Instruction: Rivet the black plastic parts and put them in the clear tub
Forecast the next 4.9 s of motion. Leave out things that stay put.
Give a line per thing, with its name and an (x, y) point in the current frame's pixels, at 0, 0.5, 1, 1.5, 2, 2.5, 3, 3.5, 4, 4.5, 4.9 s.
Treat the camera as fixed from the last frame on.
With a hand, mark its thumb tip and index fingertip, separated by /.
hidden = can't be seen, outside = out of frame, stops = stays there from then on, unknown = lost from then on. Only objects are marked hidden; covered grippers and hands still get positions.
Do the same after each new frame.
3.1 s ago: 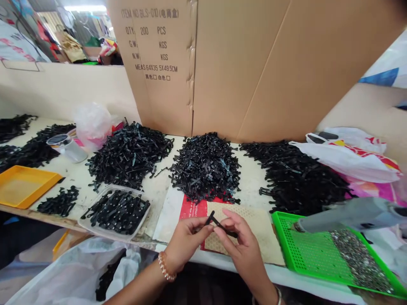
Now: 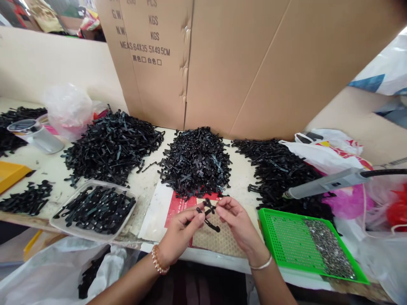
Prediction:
black plastic link assembly: (209, 215) (210, 235) (209, 237) (211, 244) (210, 242) (209, 242) (202, 227) (201, 218) (210, 222) (218, 226) (251, 232)
left hand: (204, 216)/(204, 227) (215, 238)/(212, 253) (207, 247)/(205, 251) (215, 254)/(214, 266) (214, 251)/(209, 262) (212, 242)/(207, 253) (202, 227)/(198, 220) (206, 228)/(203, 225) unknown
right hand: (218, 206)/(220, 204) (222, 225)/(215, 218) unknown

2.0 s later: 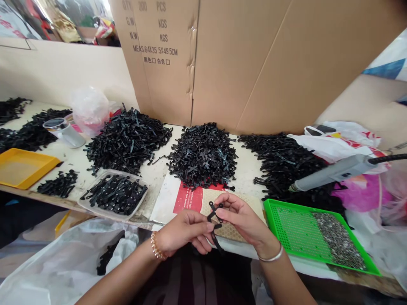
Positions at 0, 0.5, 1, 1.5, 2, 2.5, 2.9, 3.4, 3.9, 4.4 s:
black plastic link assembly: (214, 220) (213, 221) (207, 209) (206, 202) (214, 207) (223, 211) (255, 218) (255, 219) (261, 222) (262, 221)
grey corded electric screwdriver: (332, 174) (332, 174) (332, 174) (332, 174) (332, 174) (332, 174) (316, 162) (357, 197) (374, 216) (370, 221)
left hand: (217, 226)/(213, 238) (216, 219)/(211, 231) (206, 207)/(203, 204) (211, 209)/(208, 210) unknown

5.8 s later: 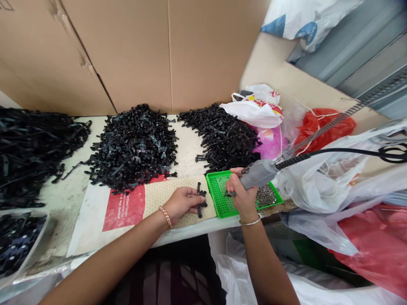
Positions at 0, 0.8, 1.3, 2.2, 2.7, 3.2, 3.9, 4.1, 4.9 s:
grey corded electric screwdriver: (256, 176) hidden hidden (244, 168) (243, 169) (238, 171) (256, 174) (269, 178) (255, 174)

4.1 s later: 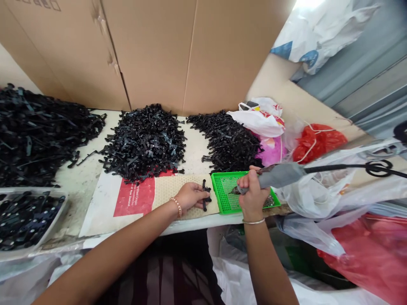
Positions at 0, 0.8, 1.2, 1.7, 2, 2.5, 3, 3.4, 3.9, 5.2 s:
grey corded electric screwdriver: (273, 177) (260, 175) (259, 175) (254, 178) (252, 178) (250, 178) (244, 180) (236, 174) (263, 168) (259, 171)
right hand: (252, 170)/(252, 169) (240, 170)/(241, 169) (240, 170)/(241, 170) (231, 174)/(230, 172) (230, 174)/(230, 172) (229, 175)/(228, 173) (220, 179)/(220, 178) (214, 180)/(214, 178) (245, 163)/(246, 163) (238, 165)/(235, 163)

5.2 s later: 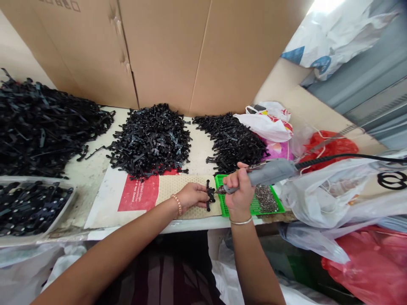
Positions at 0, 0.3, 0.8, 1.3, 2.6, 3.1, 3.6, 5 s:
black plastic link assembly: (209, 195) (209, 195) (209, 195) (210, 195) hidden (2, 213) outside hidden
grey corded electric screwdriver: (265, 175) (258, 173) (256, 175) (254, 176) hidden hidden hidden hidden
right hand: (245, 167)/(241, 166) (238, 167)/(235, 166) (235, 169)/(233, 168) (232, 170)/(231, 169) unknown

